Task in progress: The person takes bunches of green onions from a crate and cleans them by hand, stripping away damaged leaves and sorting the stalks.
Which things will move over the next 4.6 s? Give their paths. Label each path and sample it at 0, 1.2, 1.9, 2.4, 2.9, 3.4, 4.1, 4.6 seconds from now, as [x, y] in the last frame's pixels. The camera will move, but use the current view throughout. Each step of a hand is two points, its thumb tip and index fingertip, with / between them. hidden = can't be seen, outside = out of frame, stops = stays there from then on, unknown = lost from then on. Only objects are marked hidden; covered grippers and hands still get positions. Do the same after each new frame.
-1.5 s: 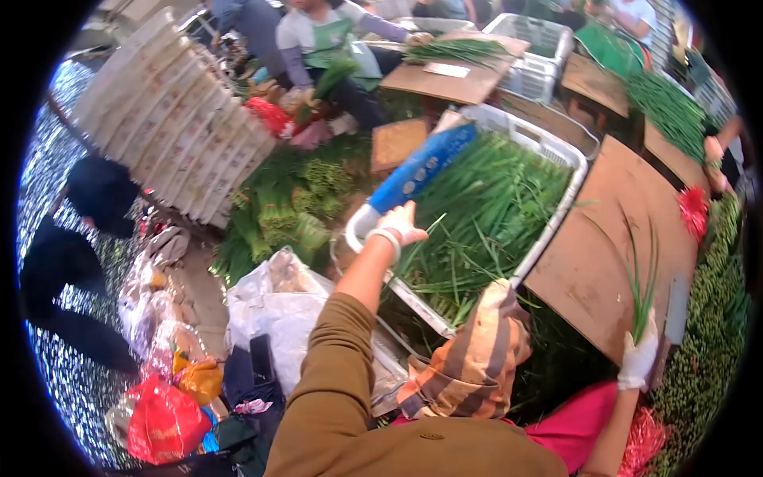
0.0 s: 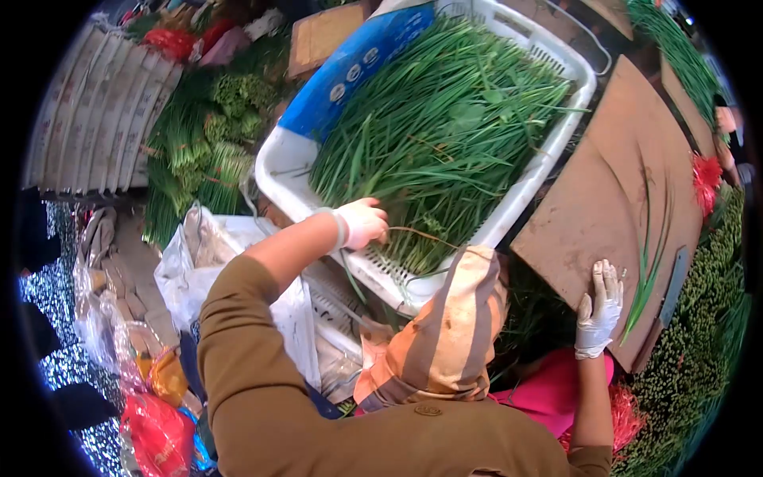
bunch of green onions: [459, 101] [516, 83] [500, 74] [459, 85] [608, 203] [626, 270] [634, 293] [618, 292]
left hand: [368, 242]/[380, 243] [500, 116]/[489, 68] [472, 112]/[459, 76] [462, 143]/[461, 126] [531, 167]/[569, 144] [609, 231]/[639, 230] [601, 308]/[606, 274] [616, 273]/[583, 212]
right hand: [588, 293]/[599, 265] [592, 295]/[595, 274] [595, 298]/[594, 278] [588, 129]/[574, 115] [668, 198]/[647, 168] [645, 306]/[646, 287] [647, 342]/[641, 325] [637, 327]/[648, 308]

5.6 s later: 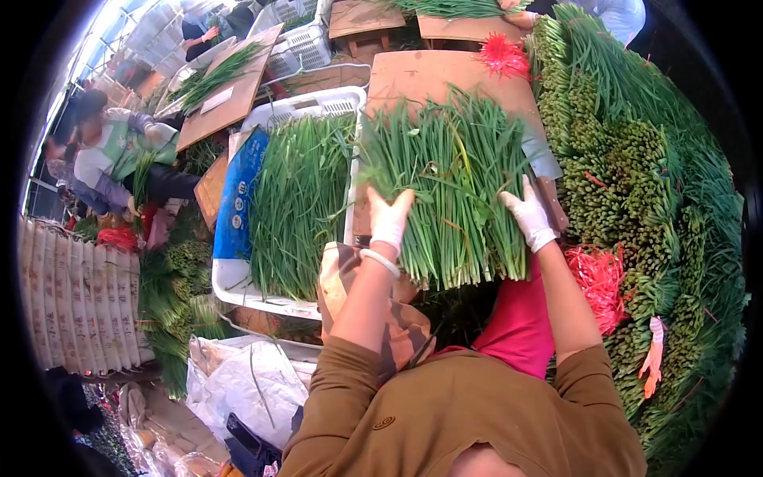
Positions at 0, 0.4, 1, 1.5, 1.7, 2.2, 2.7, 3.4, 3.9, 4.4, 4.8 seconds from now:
bunch of green onions: [432, 197] [426, 196] [418, 239] [433, 270] [426, 278] [454, 300] [524, 422] [489, 450] [374, 310] [350, 323] [318, 314]
leafy weed sprig: hidden hidden hidden hidden hidden hidden hidden [466, 441] [381, 299] [353, 321] [334, 332]
left hand: [407, 194]/[365, 185] [398, 200]/[366, 176] [420, 241]/[417, 235] [441, 290]/[448, 278] [428, 322]/[449, 299] [441, 352]/[469, 296] [442, 395]/[441, 299] [555, 461]/[588, 367] [282, 268]/[309, 257] [223, 304]/[244, 303] [219, 313]/[235, 315]
right hand: [503, 198]/[527, 173] [533, 180]/[551, 151] [448, 286]/[452, 246] [453, 344]/[459, 301] [498, 299]/[487, 279] [515, 138]/[427, 134] [543, 456]/[537, 251] outside/[507, 354] [599, 281]/[586, 268] [504, 321]/[488, 314] [430, 372]/[430, 352]

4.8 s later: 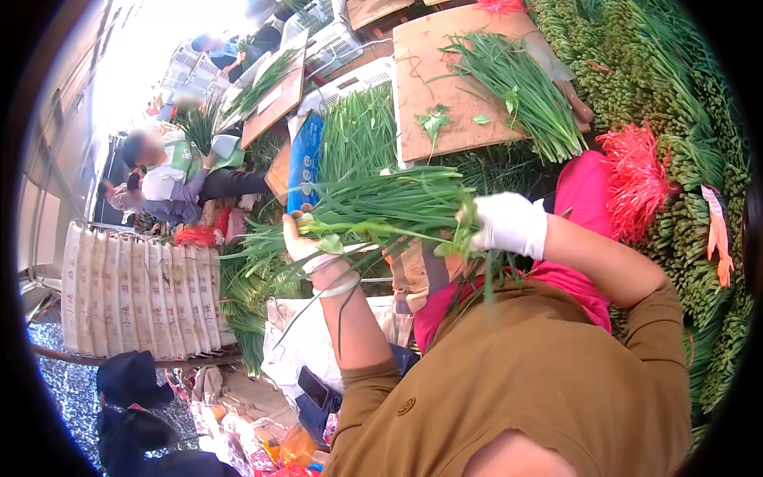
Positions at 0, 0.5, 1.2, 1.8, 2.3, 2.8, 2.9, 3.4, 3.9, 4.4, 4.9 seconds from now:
bunch of green onions: [370, 212] [373, 220] [382, 224] [379, 229] [384, 236] [384, 251] [389, 251] [371, 259] [348, 261] [398, 273] [398, 273]
leafy weed sprig: [387, 233] [369, 242] [388, 265] [494, 245] stops
left hand: [283, 217]/[296, 217] [290, 250]/[302, 246] [295, 257]/[303, 253] [304, 273]/[313, 268] [312, 282]/[320, 275] [299, 292]/[304, 284] [309, 292]/[315, 284] [287, 291]/[292, 282] [262, 258]/[267, 254] [315, 291]/[324, 286] [313, 293]/[318, 290]
right hand: [471, 241]/[470, 224] [542, 191]/[540, 182] [474, 282]/[476, 275] [553, 191]/[551, 184] [560, 68]/[538, 35] [460, 167]/[452, 166] [511, 129]/[504, 131] [507, 165]/[503, 170] [414, 256]/[418, 241] [484, 200]/[486, 207] [485, 188]/[479, 189]

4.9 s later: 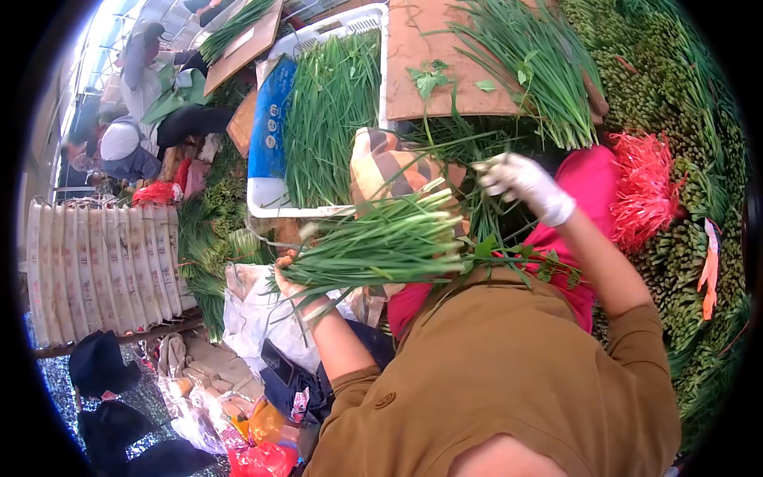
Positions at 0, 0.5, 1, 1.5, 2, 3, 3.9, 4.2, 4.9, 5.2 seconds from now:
bunch of green onions: [370, 244] [370, 252] [350, 241] [345, 247] [352, 241] [360, 243] [318, 236] [345, 231] [353, 223] [342, 224]
left hand: [275, 265]/[281, 262] [288, 273]/[294, 269] [253, 257]/[257, 246] [241, 264]/[248, 261] [242, 259]/[256, 256] [247, 259]/[260, 255] [214, 229]/[232, 223] [243, 241]/[258, 233] [253, 243]/[263, 236] [244, 244]/[257, 230]
right hand: [490, 169]/[481, 167] [569, 124]/[560, 125] [483, 245]/[486, 241] [434, 202]/[415, 199] [527, 58]/[505, 56] [518, 206]/[513, 203] [441, 164]/[431, 148] [445, 145]/[435, 137] [605, 27]/[584, 15] [378, 284]/[358, 252]

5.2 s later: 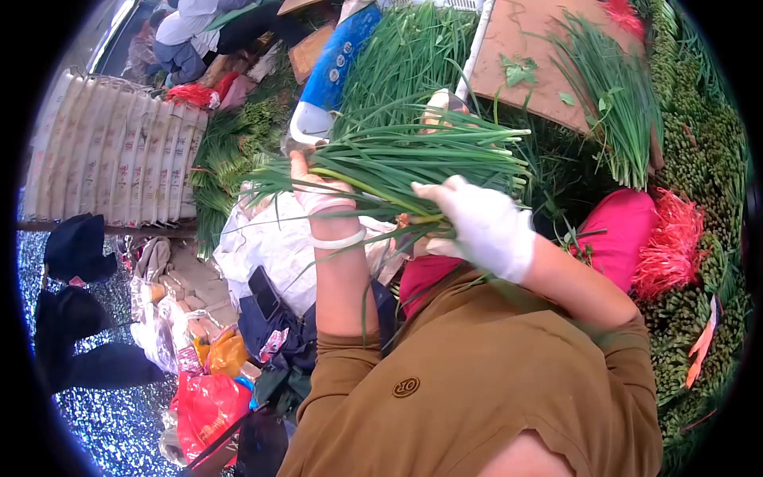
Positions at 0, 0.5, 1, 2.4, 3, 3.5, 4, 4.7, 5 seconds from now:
bunch of green onions: [399, 167] [394, 166] [409, 175] [407, 186] [399, 194] stops
left hand: [289, 151]/[308, 142] [293, 151]/[310, 150] [298, 152]/[313, 152] [296, 187]/[310, 184] [288, 200]/[305, 194] [293, 205]/[309, 204] [286, 201]/[302, 198] [291, 205]/[306, 203] [293, 203]/[307, 201]
right hand: [433, 231]/[427, 190] [425, 215]/[427, 201] [528, 194]/[521, 191] [573, 167]/[562, 170] [543, 161]/[540, 160] [517, 178]/[518, 168] [485, 140]/[491, 153] [501, 163]/[503, 158] [539, 165]/[535, 155]

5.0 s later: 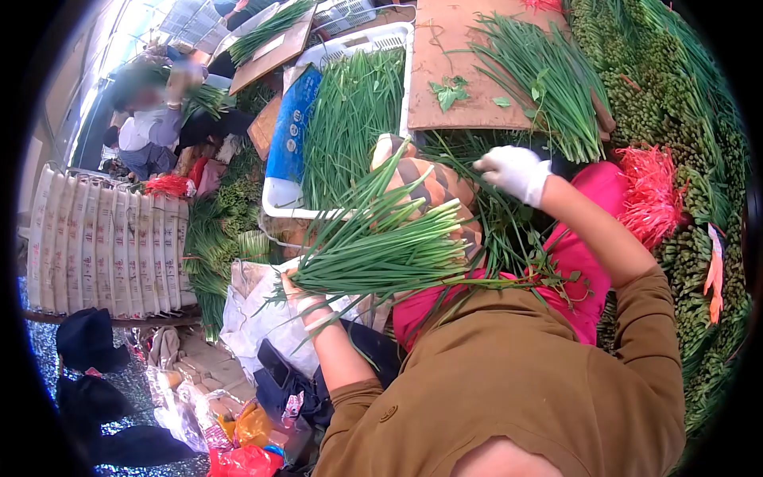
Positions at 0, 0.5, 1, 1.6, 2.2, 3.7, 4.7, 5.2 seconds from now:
bunch of green onions: [376, 244] [300, 252] [530, 87] [398, 104] [396, 144] [382, 205] [380, 213] [374, 217]
left hand: [279, 274]/[291, 270] [217, 255]/[235, 246] [183, 150]/[185, 110] [358, 99]/[408, 71] [321, 158]/[336, 137] [328, 210]/[337, 196] [318, 215]/[327, 206] [318, 221]/[329, 208]
right hand: [488, 176]/[483, 168] [360, 276]/[317, 194] [528, 27]/[509, 28] [371, 104]/[367, 71] [593, 15]/outside [482, 261]/[485, 257] [483, 145]/[495, 138] [424, 290]/[427, 288]

